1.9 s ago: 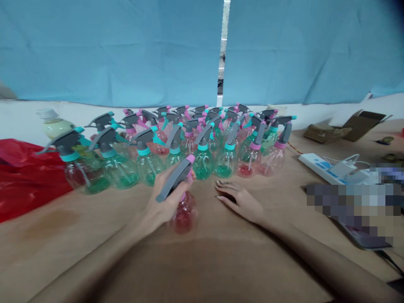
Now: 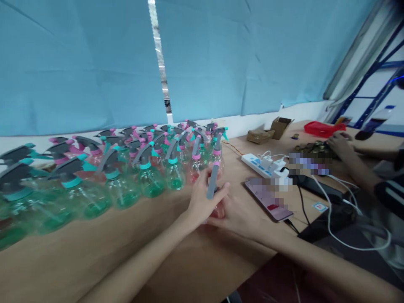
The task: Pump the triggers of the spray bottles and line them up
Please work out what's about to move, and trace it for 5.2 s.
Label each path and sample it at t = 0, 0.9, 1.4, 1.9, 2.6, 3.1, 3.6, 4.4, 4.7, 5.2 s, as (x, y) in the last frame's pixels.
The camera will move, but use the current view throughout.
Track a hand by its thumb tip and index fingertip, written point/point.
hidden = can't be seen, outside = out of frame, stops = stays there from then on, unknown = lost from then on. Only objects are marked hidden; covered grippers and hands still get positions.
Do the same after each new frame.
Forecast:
pink spray bottle: (216, 194) (236, 162) (233, 158) (233, 159) (236, 163) stops
green spray bottle: (5, 226) (5, 226) (5, 226) (5, 226) (5, 226) outside outside (136, 234) (139, 227) (132, 228)
left hand: (227, 184)/(221, 172) (215, 213)/(216, 195) (216, 213)/(217, 197) (211, 214)/(213, 198) (46, 260)/(52, 248) outside outside (136, 216)/(129, 198) (141, 205)/(144, 191) (131, 209)/(139, 196)
right hand: (205, 220)/(208, 198) (232, 168)/(238, 158) (232, 164)/(234, 152) (233, 168)/(237, 152) (118, 237)/(121, 224) (51, 285)/(49, 275) (60, 288)/(65, 272) (125, 274)/(132, 221) (128, 268)/(139, 212) (160, 240)/(159, 210)

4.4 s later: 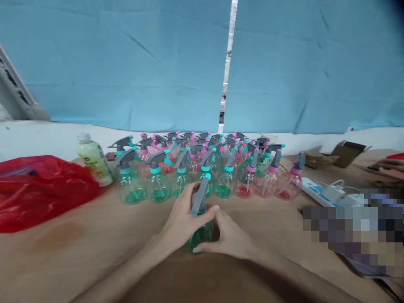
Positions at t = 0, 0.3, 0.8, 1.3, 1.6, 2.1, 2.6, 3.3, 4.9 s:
green spray bottle: (201, 222) (204, 216) (201, 214) (201, 213) (200, 213) (202, 212) (203, 211) (203, 210) hidden
left hand: (215, 206)/(205, 188) (214, 197)/(216, 186) (205, 199)/(211, 189) (206, 197)/(209, 195) (206, 198)/(213, 191) (209, 197)/(213, 184) (208, 197)/(214, 183) (207, 196)/(213, 190) unknown
right hand: (199, 255)/(199, 210) (200, 251)/(203, 204) (219, 236)/(215, 207) (220, 227)/(216, 208) (220, 227)/(215, 209) (220, 225)/(215, 209) stops

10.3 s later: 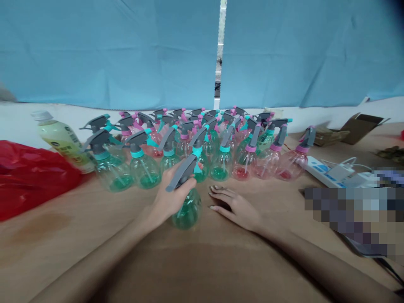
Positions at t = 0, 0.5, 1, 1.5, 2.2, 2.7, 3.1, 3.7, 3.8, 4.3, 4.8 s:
green spray bottle: (185, 197) (183, 198) (184, 198) (185, 199) (84, 212) (68, 185) (71, 183) (67, 178) stops
green spray bottle: (110, 165) (110, 165) (110, 165) (110, 165) (110, 165) (110, 165) (111, 174) (90, 220) (97, 223) (180, 212) (169, 212)
left hand: (192, 180)/(200, 171) (191, 180)/(193, 179) unknown

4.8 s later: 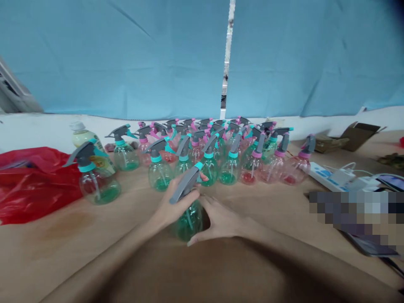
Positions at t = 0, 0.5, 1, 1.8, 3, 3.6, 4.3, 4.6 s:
left hand: (203, 191)/(207, 176) (195, 191)/(204, 179) (196, 191)/(201, 187) (197, 190)/(204, 176) (196, 191)/(206, 180) (197, 193)/(203, 188) (197, 189)/(206, 178) (199, 189)/(206, 177)
right hand: (195, 250)/(189, 196) (213, 220)/(207, 199) (214, 217)/(208, 199) stops

